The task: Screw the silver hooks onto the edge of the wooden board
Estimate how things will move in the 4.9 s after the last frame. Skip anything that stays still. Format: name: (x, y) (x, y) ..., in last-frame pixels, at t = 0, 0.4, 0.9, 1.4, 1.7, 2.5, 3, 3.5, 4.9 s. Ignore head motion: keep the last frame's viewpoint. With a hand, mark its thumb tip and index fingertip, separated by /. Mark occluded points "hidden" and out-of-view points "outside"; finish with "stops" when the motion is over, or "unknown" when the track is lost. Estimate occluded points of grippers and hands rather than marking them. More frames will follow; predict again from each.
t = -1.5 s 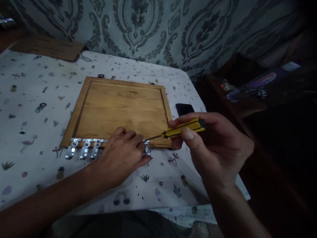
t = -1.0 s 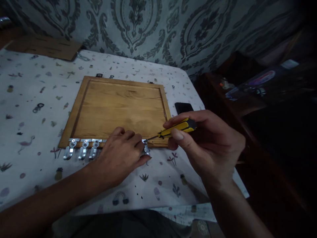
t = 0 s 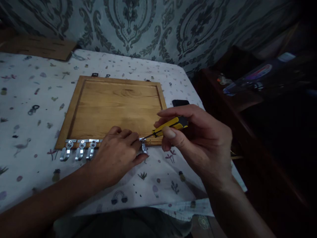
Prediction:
yellow and black screwdriver: (166, 128) (167, 125) (168, 123) (166, 124) (167, 127) (175, 126) (158, 145) (157, 145) (153, 154)
right hand: (160, 127)/(159, 118) (165, 122)/(164, 124) (169, 123)/(166, 105) (166, 126)/(167, 110) (155, 132)/(169, 126) (160, 122)/(169, 126) (145, 140)/(153, 151) (146, 142)/(150, 152) (150, 156)/(143, 142)

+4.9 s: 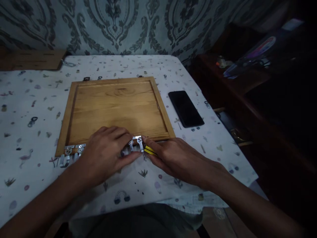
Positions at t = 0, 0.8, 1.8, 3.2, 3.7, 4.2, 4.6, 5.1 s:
yellow and black screwdriver: (151, 151) (151, 150) (184, 119) (163, 130) (152, 134) (153, 137) (150, 143) (148, 134)
right hand: (148, 154)/(141, 140) (149, 153)/(141, 139) (184, 107)/(183, 107) (145, 130)/(154, 125) (136, 136)/(154, 132) (147, 131)/(158, 125) (142, 139)/(150, 131) (153, 130)/(145, 109)

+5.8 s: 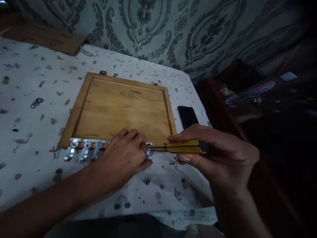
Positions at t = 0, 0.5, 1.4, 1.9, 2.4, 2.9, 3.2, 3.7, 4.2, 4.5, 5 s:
yellow and black screwdriver: (181, 147) (184, 146) (189, 143) (183, 135) (181, 132) (182, 133) (181, 131) (181, 133) (182, 138) (182, 138) (188, 143)

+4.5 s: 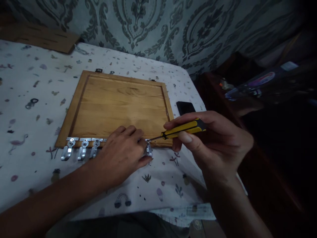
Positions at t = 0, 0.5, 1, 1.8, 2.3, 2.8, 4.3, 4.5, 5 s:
yellow and black screwdriver: (179, 131) (186, 136) (181, 139) (181, 139) (180, 139) (187, 134) (181, 131) (178, 132) (195, 135)
right hand: (176, 133)/(177, 122) (185, 135)/(185, 125) (174, 142)/(181, 131) (174, 142)/(176, 130) (164, 144)/(171, 135) (174, 136)/(180, 129) (176, 134)/(176, 123) (172, 135)/(172, 126) (191, 134)/(189, 126)

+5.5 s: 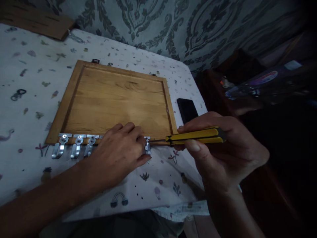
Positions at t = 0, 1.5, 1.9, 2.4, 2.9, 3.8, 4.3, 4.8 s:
yellow and black screwdriver: (190, 137) (185, 139) (192, 135) (187, 134) (186, 128) (185, 129) (182, 130) (194, 139)
right hand: (181, 139)/(186, 131) (162, 145)/(170, 137) (173, 135)/(179, 131) (170, 134)/(175, 132) (164, 130)/(175, 132) (186, 134)/(181, 118) (167, 130)/(181, 133) (189, 138)/(196, 138)

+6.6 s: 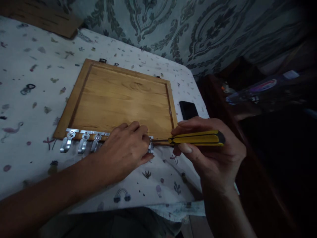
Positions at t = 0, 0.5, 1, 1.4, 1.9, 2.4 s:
yellow and black screwdriver: (190, 139) (192, 140) (206, 138) (195, 134) (191, 131) (195, 135)
right hand: (174, 142)/(181, 124) (177, 141)/(178, 134) (194, 133)/(197, 131) (185, 130)/(188, 130) (180, 130)/(183, 127) (182, 135)/(185, 131)

